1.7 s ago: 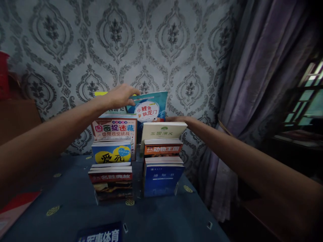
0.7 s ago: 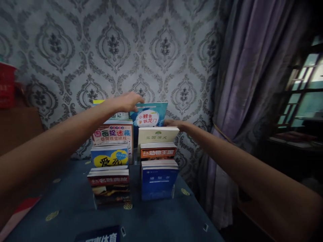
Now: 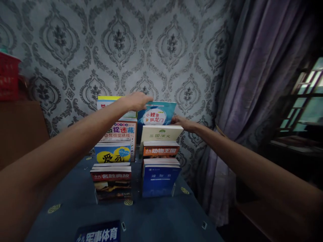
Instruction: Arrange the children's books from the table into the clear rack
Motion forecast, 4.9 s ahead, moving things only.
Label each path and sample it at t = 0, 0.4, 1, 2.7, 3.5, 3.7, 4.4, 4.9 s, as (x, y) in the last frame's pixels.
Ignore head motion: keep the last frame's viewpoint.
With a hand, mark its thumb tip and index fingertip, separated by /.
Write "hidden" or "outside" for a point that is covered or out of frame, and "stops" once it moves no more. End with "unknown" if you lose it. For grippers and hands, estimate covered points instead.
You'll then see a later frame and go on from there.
cream Three Kingdoms book (三国演义): (161, 135) (161, 135) (161, 135) (161, 135) (161, 135) (160, 135) (175, 132) (170, 133)
left hand: (145, 109)/(150, 104) (144, 111)/(147, 98) (124, 112)/(129, 111) (146, 108)/(148, 108) (147, 108)/(150, 104) (148, 109)/(151, 105) (145, 110)/(151, 106) (149, 108)/(150, 105)
right hand: (166, 130)/(165, 129) (165, 130)/(164, 129) (163, 126)/(162, 124) (163, 124)/(160, 125) (178, 117)/(170, 123) (167, 135)/(164, 131) (189, 123)/(184, 118) (182, 126)/(178, 122)

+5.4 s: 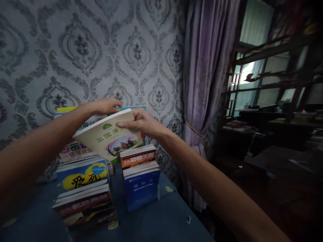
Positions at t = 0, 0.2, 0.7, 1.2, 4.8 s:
teal carp storybook (小鲤鱼跳龙门): (135, 109) (135, 110) (116, 123) (116, 120) (126, 124)
cream Three Kingdoms book (三国演义): (114, 138) (111, 139) (135, 130) (134, 129) (135, 141)
left hand: (121, 113)/(121, 113) (122, 113)/(122, 112) (118, 116)/(123, 112) (119, 117)/(125, 113) (114, 113)/(117, 112)
right hand: (117, 125)/(118, 124) (114, 129)/(115, 127) (142, 118)/(142, 114) (138, 119)/(139, 114) unknown

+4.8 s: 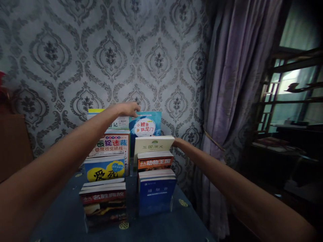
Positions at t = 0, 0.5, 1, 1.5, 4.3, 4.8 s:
left hand: (136, 117)/(137, 116) (137, 116)/(137, 116) (134, 118)/(141, 115) (124, 112)/(118, 117) (139, 108)/(135, 106) (146, 117)/(145, 116)

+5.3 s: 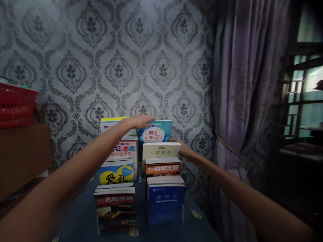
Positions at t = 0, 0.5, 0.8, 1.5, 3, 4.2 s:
teal carp storybook (小鲤鱼跳龙门): (154, 134) (153, 134) (151, 133) (149, 134) (127, 135) (127, 135)
left hand: (151, 127)/(154, 124) (128, 119)/(128, 117) (117, 129)/(122, 121) (109, 131)/(113, 120) (106, 140)/(112, 133) unknown
right hand: (167, 148)/(169, 147) (164, 133)/(163, 131) (161, 128)/(161, 129) (160, 128)/(161, 131) (131, 135)/(131, 134) (135, 119)/(138, 116)

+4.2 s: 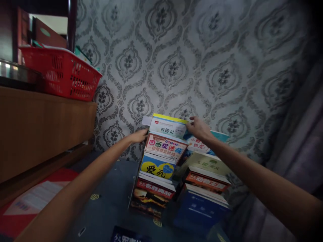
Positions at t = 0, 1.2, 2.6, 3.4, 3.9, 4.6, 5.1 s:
red hidden-pictures book (图画捉迷藏): (35, 200) (35, 200) (35, 200) (35, 200) (34, 198) (43, 216) outside
right hand: (187, 122)/(188, 119) (176, 119)/(173, 122) (173, 117)/(170, 118) (167, 119)/(164, 118) (131, 240)/(123, 236) outside outside

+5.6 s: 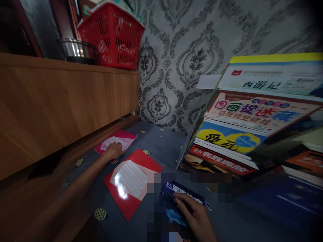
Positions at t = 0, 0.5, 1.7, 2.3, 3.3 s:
red hidden-pictures book (图画捉迷藏): (133, 180) (133, 180) (140, 180) (167, 167) (171, 222)
pink book with white text panel: (116, 143) (120, 147) stops
left hand: (125, 150)/(120, 147) (129, 154)/(131, 154) (131, 168)/(132, 160) (144, 158)/(140, 162) (170, 175)/(169, 173)
right hand: (175, 198)/(171, 196) (175, 198)/(170, 195) (143, 220)/(141, 192) (190, 181)/(181, 173) (196, 179)/(189, 183)

